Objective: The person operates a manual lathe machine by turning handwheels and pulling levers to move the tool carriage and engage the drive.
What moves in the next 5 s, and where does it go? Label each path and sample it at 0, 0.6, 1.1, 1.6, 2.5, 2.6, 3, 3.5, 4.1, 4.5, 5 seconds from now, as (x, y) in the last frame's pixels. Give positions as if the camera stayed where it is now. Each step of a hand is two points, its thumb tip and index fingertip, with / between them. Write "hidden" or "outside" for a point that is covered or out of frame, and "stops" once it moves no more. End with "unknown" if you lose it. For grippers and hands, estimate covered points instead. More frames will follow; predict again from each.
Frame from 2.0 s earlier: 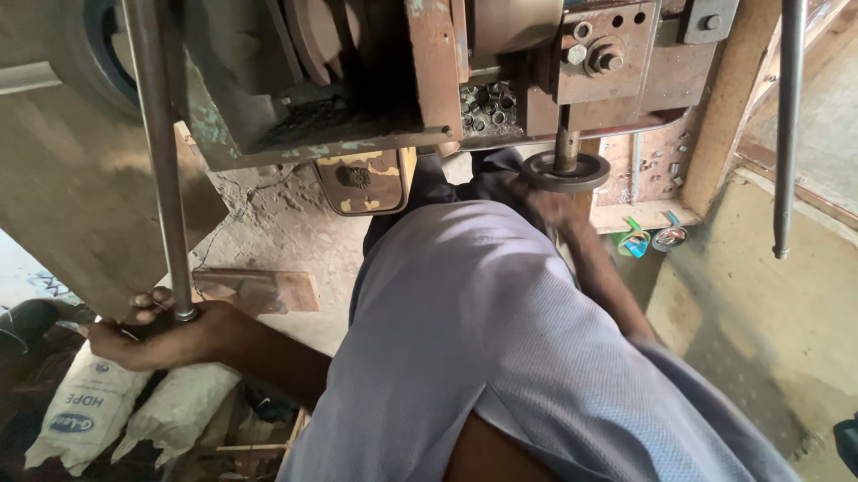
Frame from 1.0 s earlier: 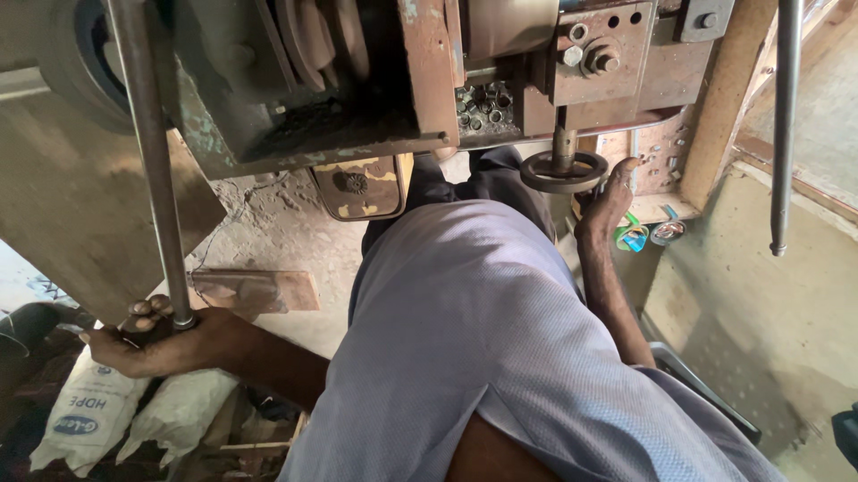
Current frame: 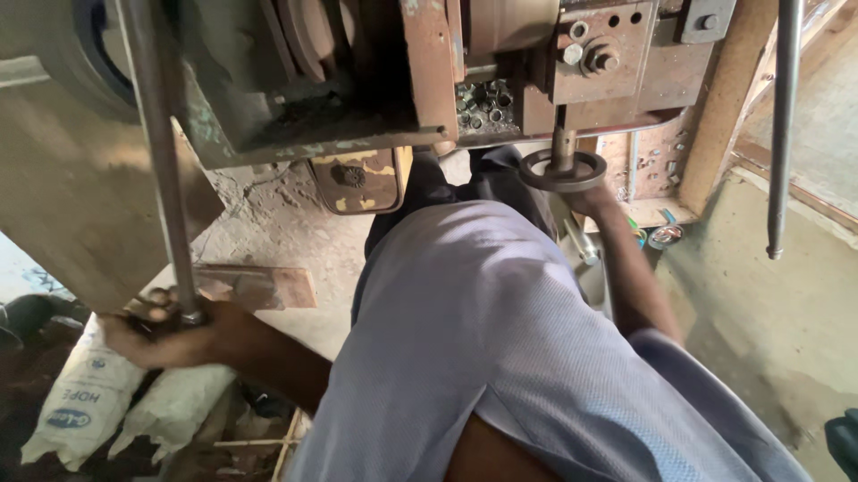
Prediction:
long steel lever: (164, 158) (169, 150) (162, 147) (157, 140) (156, 144) (155, 142) (152, 140) (159, 142) (153, 139) stops
left hand: (143, 303)/(95, 325) (151, 293)/(98, 315) (145, 296)/(100, 315) (122, 299)/(70, 318) (93, 341)/(113, 307) (103, 340)/(112, 305) (153, 276)/(89, 325) (166, 294)/(118, 321) (153, 283)/(88, 332) (137, 295)/(86, 319) (142, 297)/(94, 328)
right hand: (539, 179)/(533, 172) (556, 216)/(547, 222) (513, 179)/(518, 182) (536, 191)/(535, 184) (638, 156)/(605, 184) (626, 162)/(588, 193) (555, 168)/(556, 166) (550, 176)/(531, 171) (527, 189)/(530, 177) (633, 159)/(592, 159) (573, 171)/(558, 192)

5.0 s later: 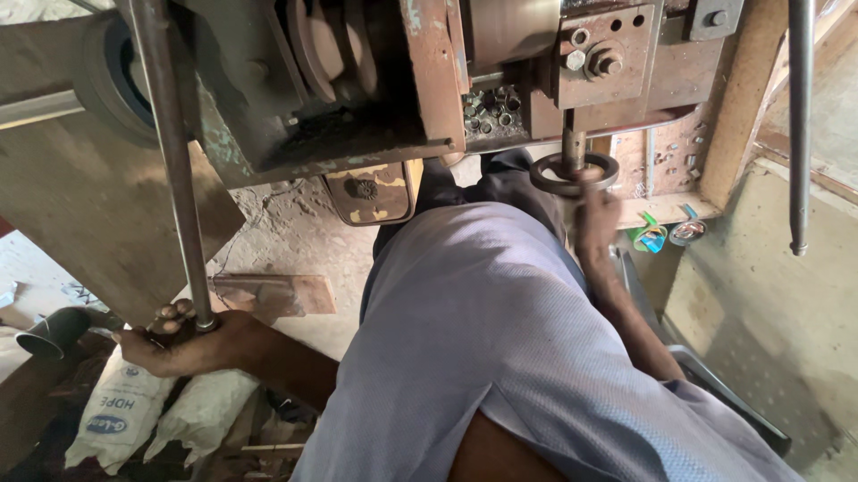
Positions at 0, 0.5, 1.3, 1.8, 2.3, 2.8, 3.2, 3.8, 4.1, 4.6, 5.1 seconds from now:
left hand: (170, 312)/(127, 343) (166, 304)/(120, 332) (158, 313)/(114, 332) (182, 298)/(127, 338) (170, 306)/(122, 343) (159, 319)/(117, 328) (124, 354)/(131, 319) (136, 351)/(126, 321) (165, 314)/(124, 333) (157, 326)/(123, 328) (173, 305)/(125, 343)
right hand: (585, 176)/(571, 197) (555, 222)/(542, 197) (539, 194)/(543, 183) (650, 168)/(616, 165) (559, 182)/(553, 187) (528, 201)/(528, 191) (522, 190)/(522, 176) (601, 166)/(573, 191) (652, 167)/(612, 173) (561, 181)/(553, 192) (541, 200)/(539, 193)

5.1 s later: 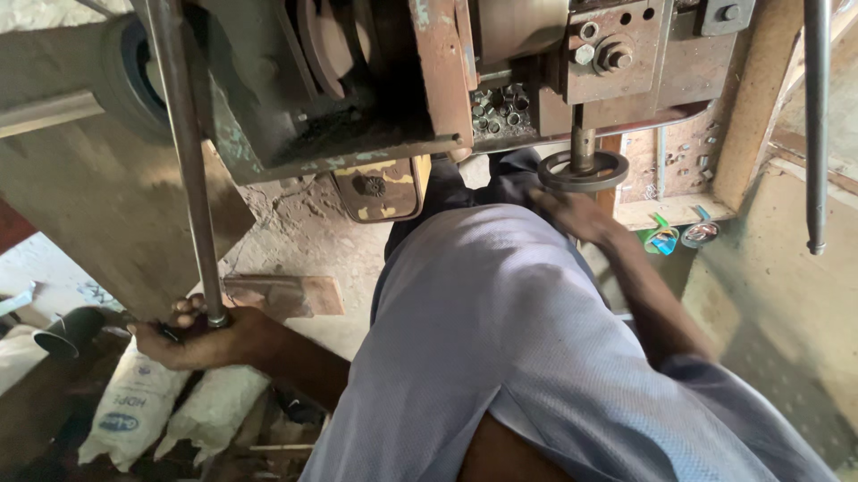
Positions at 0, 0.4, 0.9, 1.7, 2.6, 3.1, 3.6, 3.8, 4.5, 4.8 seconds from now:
left hand: (189, 295)/(143, 331) (155, 334)/(132, 317) (179, 300)/(139, 320) (187, 309)/(150, 324) (198, 298)/(155, 311) (169, 315)/(135, 316) (176, 307)/(137, 315) (191, 293)/(146, 325) (190, 300)/(148, 326) (218, 295)/(163, 326)
right hand: (555, 201)/(553, 194) (550, 194)/(546, 184) (572, 183)/(567, 187) (663, 162)/(624, 189) (571, 174)/(566, 177) (552, 183)/(553, 172) (667, 164)/(627, 180) (673, 165)/(641, 188) (595, 201)/(582, 202) (582, 181)/(570, 171)

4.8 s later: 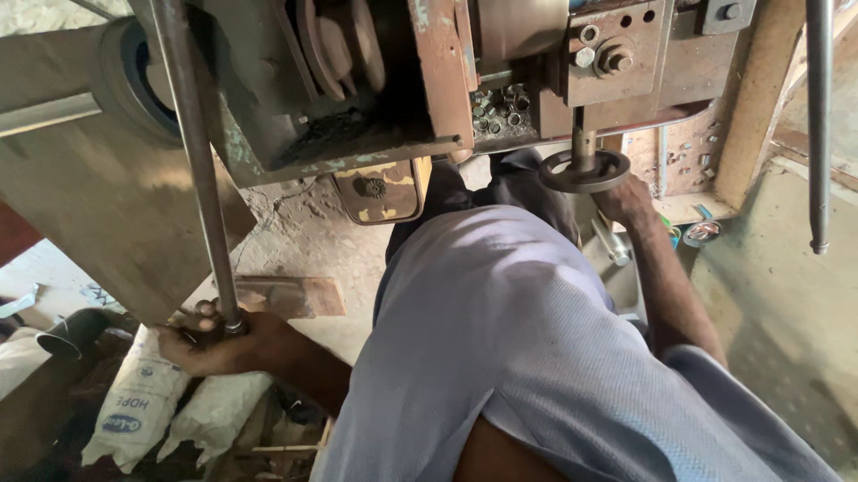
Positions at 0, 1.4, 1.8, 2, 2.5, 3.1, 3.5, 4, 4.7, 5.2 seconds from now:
left hand: (219, 298)/(165, 330) (178, 312)/(141, 326) (187, 303)/(142, 328) (188, 304)/(146, 324) (192, 295)/(147, 325) (190, 302)/(149, 325) (175, 322)/(144, 321) (182, 305)/(137, 323) (196, 305)/(152, 330) (154, 341)/(148, 314)
right hand: (583, 179)/(571, 169) (671, 156)/(635, 185) (563, 171)/(567, 171) (593, 193)/(582, 197) (551, 196)/(544, 194) (634, 168)/(599, 174) (669, 152)/(633, 181) (608, 171)/(598, 172) (554, 200)/(553, 192) (598, 174)/(580, 178)

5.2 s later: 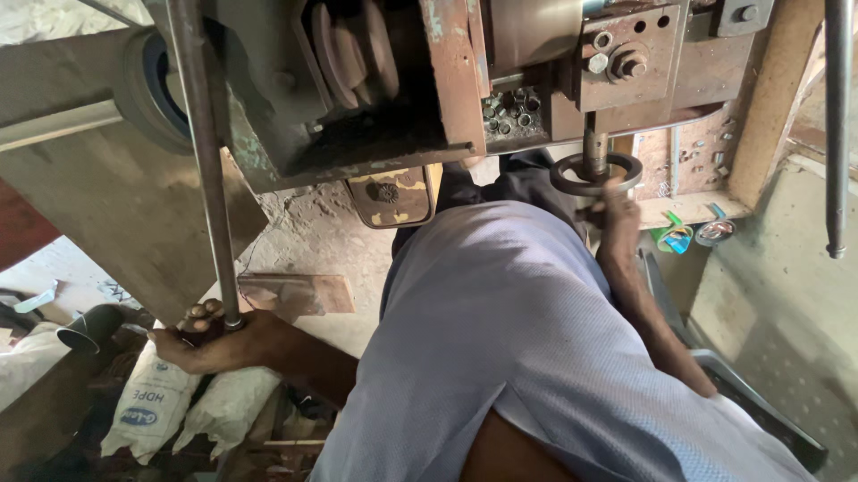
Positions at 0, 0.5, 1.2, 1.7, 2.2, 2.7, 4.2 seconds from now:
left hand: (165, 349)/(160, 323) (157, 350)/(170, 322) (198, 310)/(155, 332) (214, 304)/(170, 332) (194, 319)/(156, 336) (164, 349)/(165, 318) (206, 303)/(157, 342)
right hand: (603, 183)/(585, 187) (676, 171)/(641, 181) (618, 186)/(612, 183) (571, 184)/(563, 181) (564, 190)/(563, 186) (674, 171)/(633, 178) (554, 197)/(551, 185)

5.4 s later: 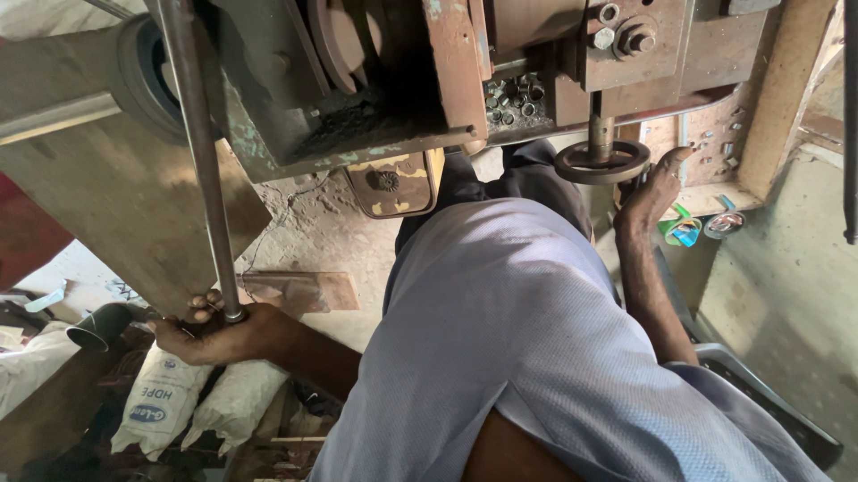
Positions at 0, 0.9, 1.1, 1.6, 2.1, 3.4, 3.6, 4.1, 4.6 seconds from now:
long steel lever: (206, 155) (207, 161) (213, 160) (209, 158) (206, 156) (254, 176) (283, 173) (309, 177) (327, 215)
lathe handwheel: (602, 162) (597, 159) (601, 160) (601, 160) (602, 156) (598, 149) (598, 144) (597, 162) (597, 162)
left hand: (195, 302)/(152, 325) (206, 299)/(161, 329) (219, 295)/(170, 310) (197, 308)/(158, 323) (196, 301)/(156, 329) (220, 319)/(249, 317) (282, 276)/(284, 270) (360, 245)/(317, 217) (369, 259)/(327, 235)
right hand: (690, 152)/(653, 178) (574, 172)/(570, 159) (585, 168)/(571, 165) (568, 177)/(566, 169) (692, 145)/(656, 167) (574, 169)/(564, 169) (596, 151)/(588, 145) (684, 63)/(696, 33) outside

